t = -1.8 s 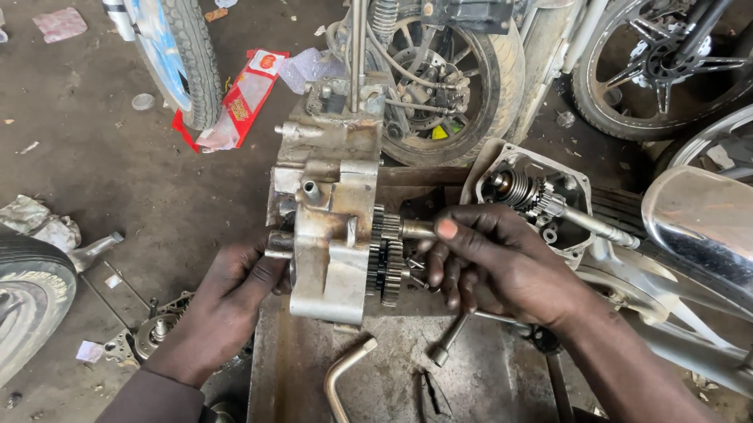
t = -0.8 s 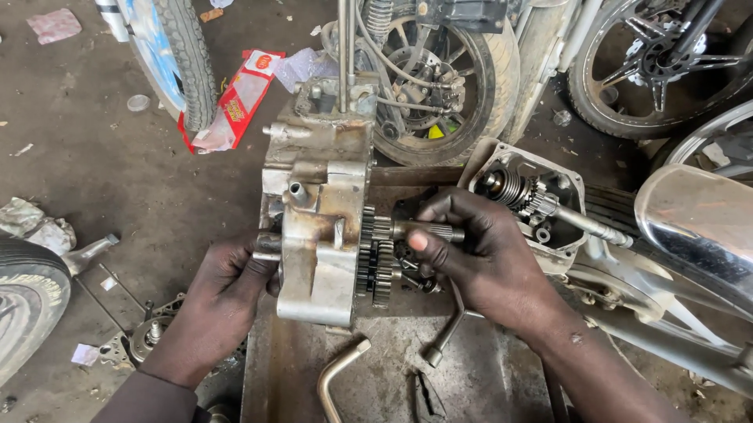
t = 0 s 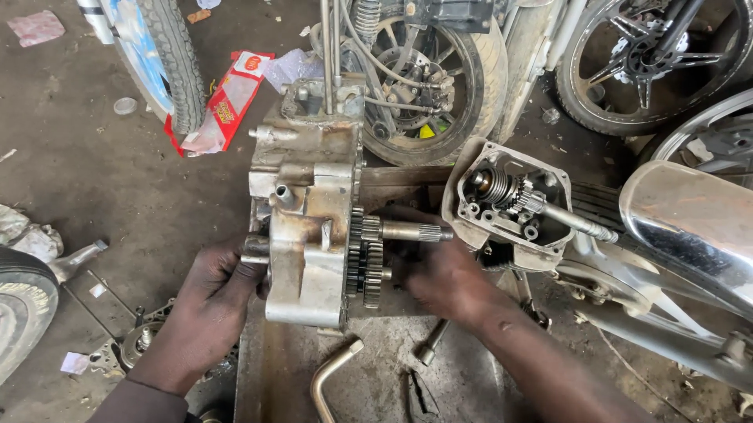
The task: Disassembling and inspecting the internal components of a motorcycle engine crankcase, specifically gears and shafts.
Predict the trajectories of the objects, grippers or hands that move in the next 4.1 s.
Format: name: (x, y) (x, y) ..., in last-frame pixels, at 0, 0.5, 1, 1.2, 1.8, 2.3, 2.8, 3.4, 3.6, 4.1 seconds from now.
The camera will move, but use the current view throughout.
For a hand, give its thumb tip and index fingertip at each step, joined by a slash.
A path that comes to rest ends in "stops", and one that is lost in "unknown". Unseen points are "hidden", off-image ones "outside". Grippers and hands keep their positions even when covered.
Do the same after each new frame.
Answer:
left hand: (264, 253)/(272, 290) (264, 251)/(267, 293) (266, 252)/(265, 293) (263, 260)/(268, 292) (265, 244)/(264, 294) (267, 256)/(297, 261) (267, 245)/(258, 302) (264, 257)/(295, 255) (265, 257)/(293, 268) (264, 243)/(263, 289)
right hand: (390, 266)/(369, 219) (381, 253)/(376, 275) (381, 254)/(370, 259) (388, 242)/(368, 260) (375, 250)/(368, 262) (377, 251)/(360, 264) (367, 255)/(355, 252) (365, 254)/(375, 239) (371, 248)/(367, 249) (371, 259)/(368, 237)

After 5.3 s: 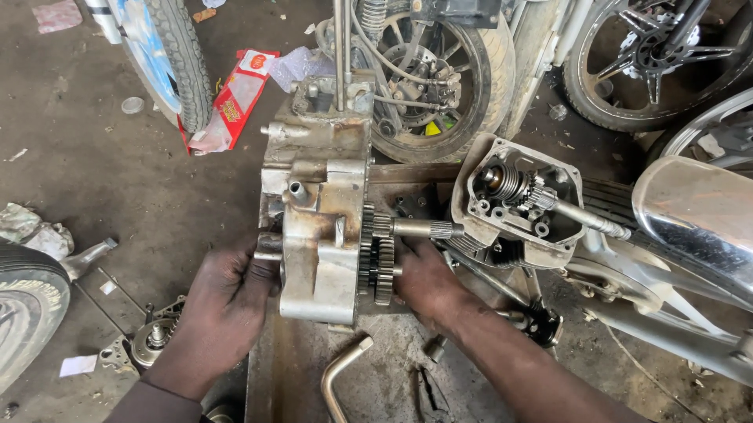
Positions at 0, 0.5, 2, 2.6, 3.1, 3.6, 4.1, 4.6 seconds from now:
silver crankcase half: (316, 213) (315, 213) (315, 215) (312, 215) (314, 213) (315, 212) (281, 199) (281, 208)
large steel gear with holes: (385, 271) (383, 271) (383, 273) (380, 272) (381, 272) (381, 272) (331, 262) (292, 256)
splined steel gear shaft: (419, 228) (418, 227) (420, 230) (417, 230) (413, 229) (408, 228) (372, 223) (330, 213)
left hand: (275, 244)/(269, 288) (270, 252)/(283, 277) (274, 250)/(278, 292) (270, 253)/(259, 302) (234, 229)/(266, 213) (301, 343)/(268, 212) (320, 248)/(250, 205) (240, 207)/(214, 172)
right hand: (389, 250)/(395, 232) (437, 190)/(412, 241) (408, 243)/(419, 238) (415, 231)/(415, 235) (417, 211)/(417, 253) (410, 205)/(400, 255) (383, 233)/(364, 239) (332, 276)/(334, 214)

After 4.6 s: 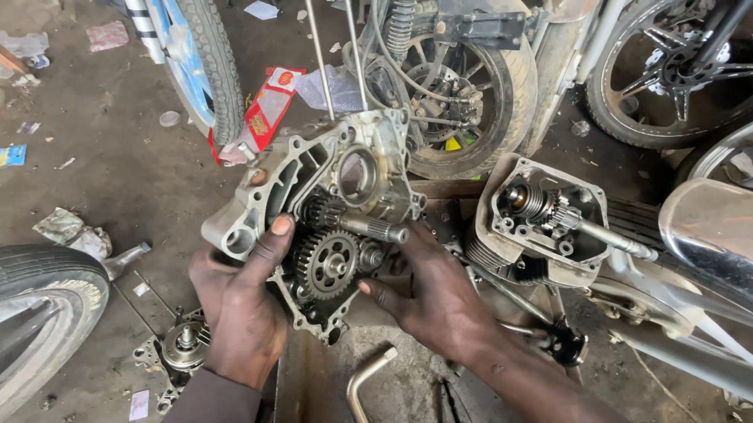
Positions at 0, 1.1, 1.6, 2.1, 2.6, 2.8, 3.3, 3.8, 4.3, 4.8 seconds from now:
silver crankcase half: (320, 220) (329, 234) (328, 237) (324, 242) (323, 238) (324, 236) (327, 238) stops
large steel gear with holes: (328, 264) (309, 256) (306, 257) (302, 262) (304, 261) (307, 257) (306, 258) (307, 258) (303, 259) (309, 263)
splined steel gear shaft: (365, 226) (300, 198) (295, 205) (289, 212) (290, 210) (291, 207) (291, 209) (292, 206) (292, 207) (294, 213)
left hand: (287, 218)/(262, 185) (281, 227)/(309, 226) (278, 242)/(308, 271) (248, 255)/(247, 336) (345, 283)/(280, 224) (336, 279)/(292, 232) (339, 273)/(311, 241) (336, 273)/(317, 248) (335, 276)/(315, 245) (342, 278)/(318, 253)
right hand: (364, 285)/(366, 226) (364, 257)/(358, 216) (342, 238)/(336, 213) (339, 244)/(335, 232) (353, 249)/(321, 220) (351, 237)/(326, 217) (359, 232)/(338, 225) (354, 250)/(333, 230) (355, 254)/(332, 229) (355, 271)/(343, 223)

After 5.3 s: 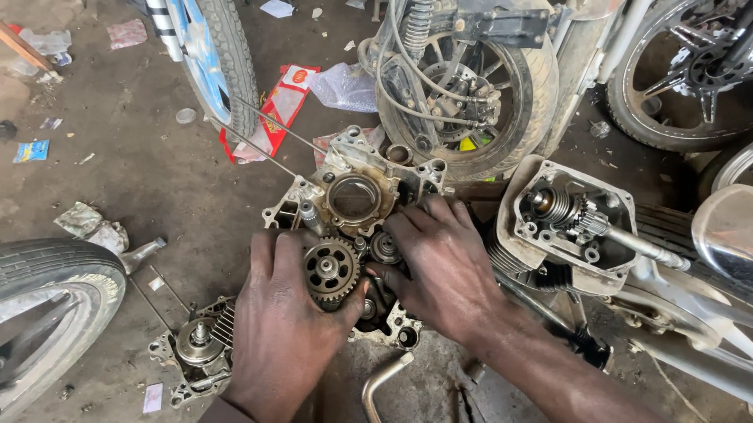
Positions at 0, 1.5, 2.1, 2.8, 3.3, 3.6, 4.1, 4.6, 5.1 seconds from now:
left hand: (364, 284)/(316, 244) (353, 295)/(307, 246) (359, 289)/(306, 243) (369, 275)/(300, 258) (353, 296)/(297, 248) (357, 299)/(298, 244) (357, 283)/(302, 258) (354, 289)/(305, 257) (360, 282)/(304, 255)

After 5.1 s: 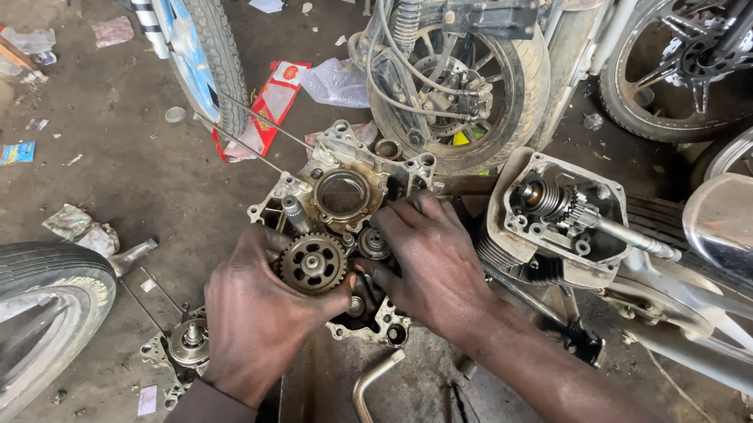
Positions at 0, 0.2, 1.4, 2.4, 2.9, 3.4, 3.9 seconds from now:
right hand: (360, 268)/(378, 229) (359, 269)/(379, 230) (358, 263)/(379, 232) (356, 267)/(381, 232) (356, 267)/(380, 231) (355, 261)/(382, 237) (435, 317)/(420, 313)

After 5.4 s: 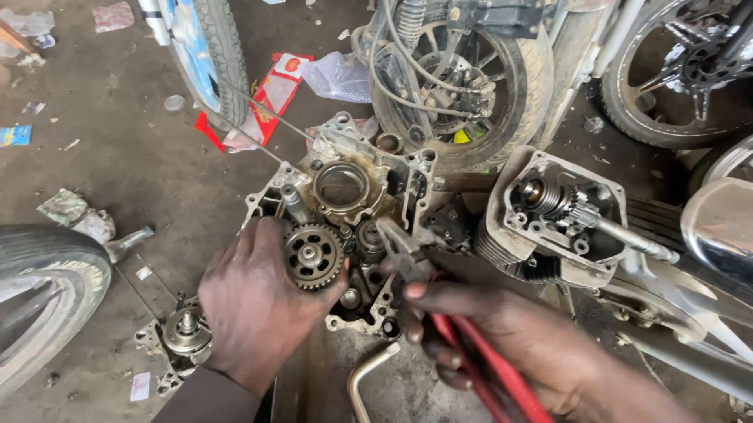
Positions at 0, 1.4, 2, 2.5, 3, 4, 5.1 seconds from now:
red-handled pliers: (418, 270) (406, 232) (399, 230) (402, 232) (398, 227) (400, 229) (402, 223)
right hand: (405, 292)/(400, 289) (502, 282)/(420, 242) (449, 268)/(432, 234) (483, 272)/(456, 250) (481, 253)/(452, 224) (457, 251)/(414, 206) (471, 241)/(443, 205)

